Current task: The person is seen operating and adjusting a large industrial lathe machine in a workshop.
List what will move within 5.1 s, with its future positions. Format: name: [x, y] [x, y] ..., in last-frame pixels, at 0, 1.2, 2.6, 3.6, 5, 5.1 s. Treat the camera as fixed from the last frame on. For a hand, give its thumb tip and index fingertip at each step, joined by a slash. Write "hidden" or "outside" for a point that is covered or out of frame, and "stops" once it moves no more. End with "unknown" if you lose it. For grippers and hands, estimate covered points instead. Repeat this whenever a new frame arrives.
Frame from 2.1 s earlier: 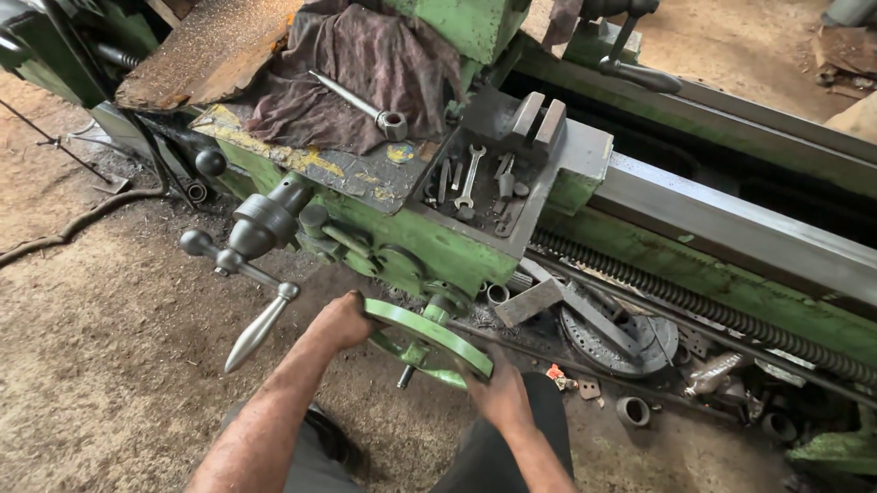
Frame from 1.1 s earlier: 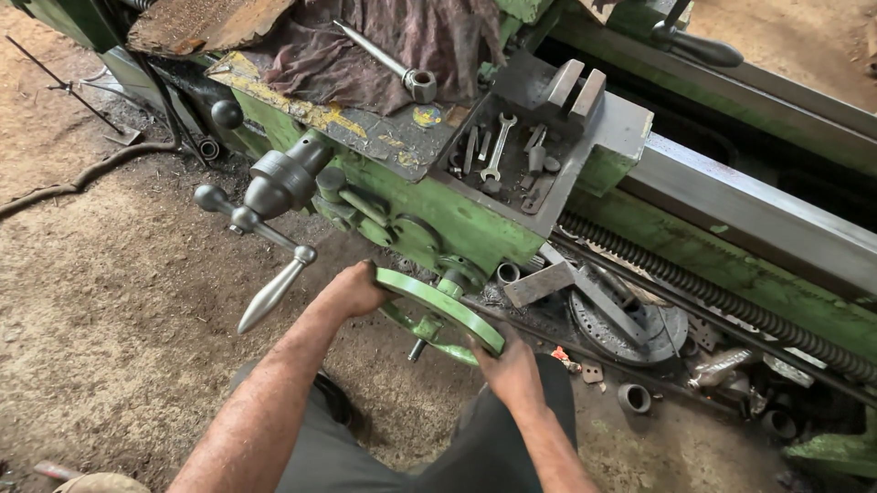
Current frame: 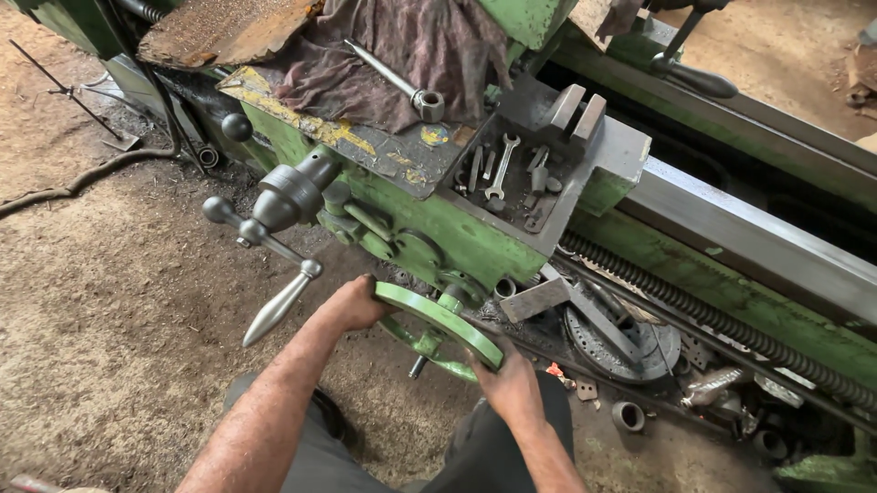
right hand: [470, 354]/[487, 336] [445, 341]/[460, 309] stops

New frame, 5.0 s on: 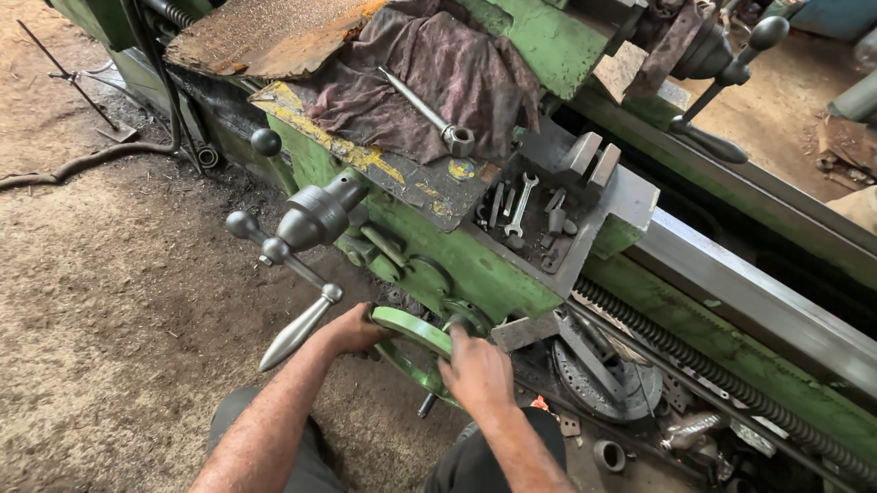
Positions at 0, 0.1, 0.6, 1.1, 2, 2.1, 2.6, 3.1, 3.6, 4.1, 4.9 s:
green lathe handwheel: [421, 356] [419, 357] [415, 354] [415, 355] [414, 354] [415, 354] [420, 357] [431, 366] [437, 369] [438, 371] [440, 364]
left hand: [399, 333]/[396, 326] [399, 332]/[396, 326] [395, 330]/[396, 329] [395, 329]/[393, 326] [393, 327]/[392, 324] [392, 328]/[392, 323] [388, 337]/[368, 304] [408, 343]/[414, 319] [407, 333]/[409, 315] [401, 339]/[405, 314] [406, 325]/[404, 309]
right hand: [442, 361]/[457, 332] [441, 361]/[457, 333] [437, 359]/[453, 324] [436, 359]/[450, 332] [432, 356]/[446, 331] [432, 356]/[446, 329] [429, 357]/[441, 332] [426, 356]/[437, 334] [455, 389]/[483, 357] [470, 400]/[481, 377] [473, 397]/[482, 373]

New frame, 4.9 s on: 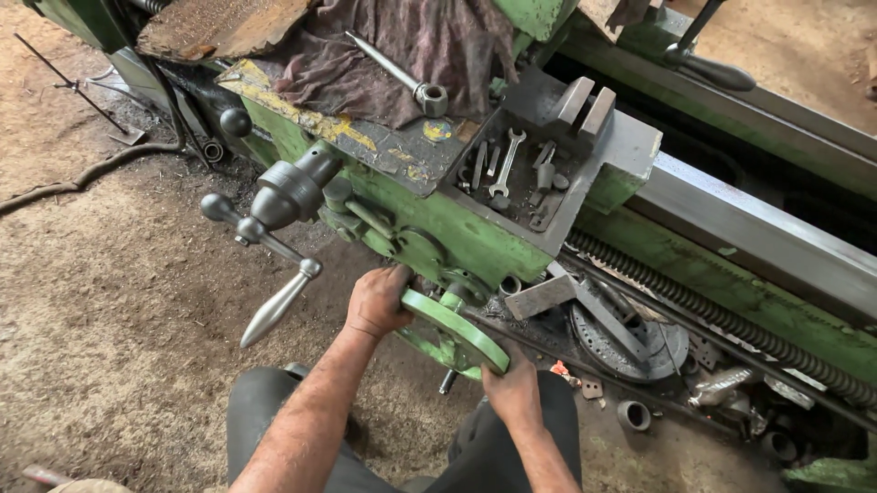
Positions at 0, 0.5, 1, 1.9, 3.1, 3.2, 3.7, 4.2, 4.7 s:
left hand: [410, 298]/[406, 281] [412, 300]/[407, 285] [409, 311]/[404, 291] [405, 303]/[403, 279] [387, 311]/[383, 306] stops
right hand: [484, 365]/[493, 341] [487, 365]/[495, 341] [493, 364]/[502, 338] [479, 364]/[489, 341] [480, 364]/[487, 344] [477, 365]/[487, 345] [473, 365]/[482, 342] [470, 364]/[484, 335] [476, 353]/[494, 323]

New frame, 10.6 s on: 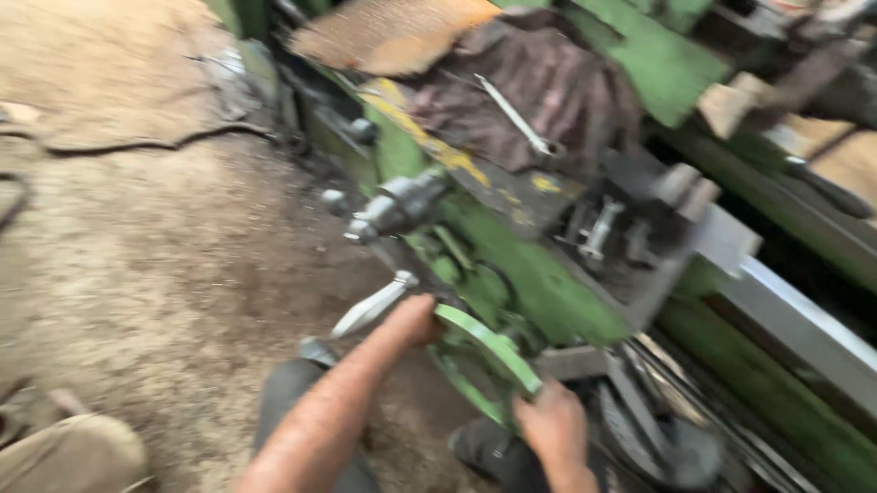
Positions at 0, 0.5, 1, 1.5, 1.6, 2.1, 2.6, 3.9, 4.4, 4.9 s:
left hand: [443, 326]/[437, 316] [437, 322]/[438, 319] [442, 332]/[443, 325] [444, 332]/[443, 322] [443, 332]/[443, 322] [446, 332]/[444, 322] [444, 333]/[445, 327] [479, 375]/[489, 323] [491, 379]/[450, 286] [486, 372]/[445, 299]
right hand: [517, 396]/[542, 394] [510, 387]/[519, 361] [511, 394]/[529, 372] [512, 395]/[529, 377] [513, 395]/[530, 381] [512, 395]/[531, 382] [508, 396]/[529, 381] [501, 389]/[511, 363] [497, 387]/[508, 382] [491, 393]/[517, 357]

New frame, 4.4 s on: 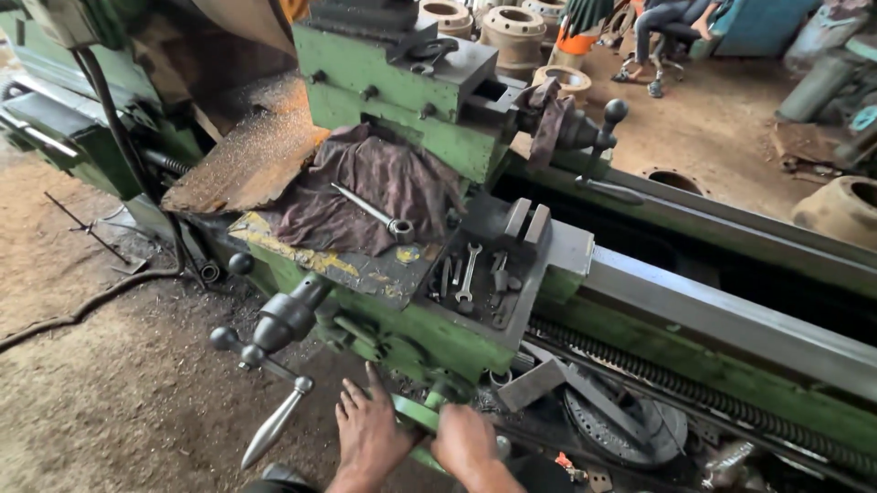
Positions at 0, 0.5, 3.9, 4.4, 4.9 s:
left hand: [425, 437]/[359, 364] [420, 432]/[362, 377] [408, 432]/[370, 397] stops
right hand: [439, 441]/[448, 431] [433, 449]/[449, 403] unknown

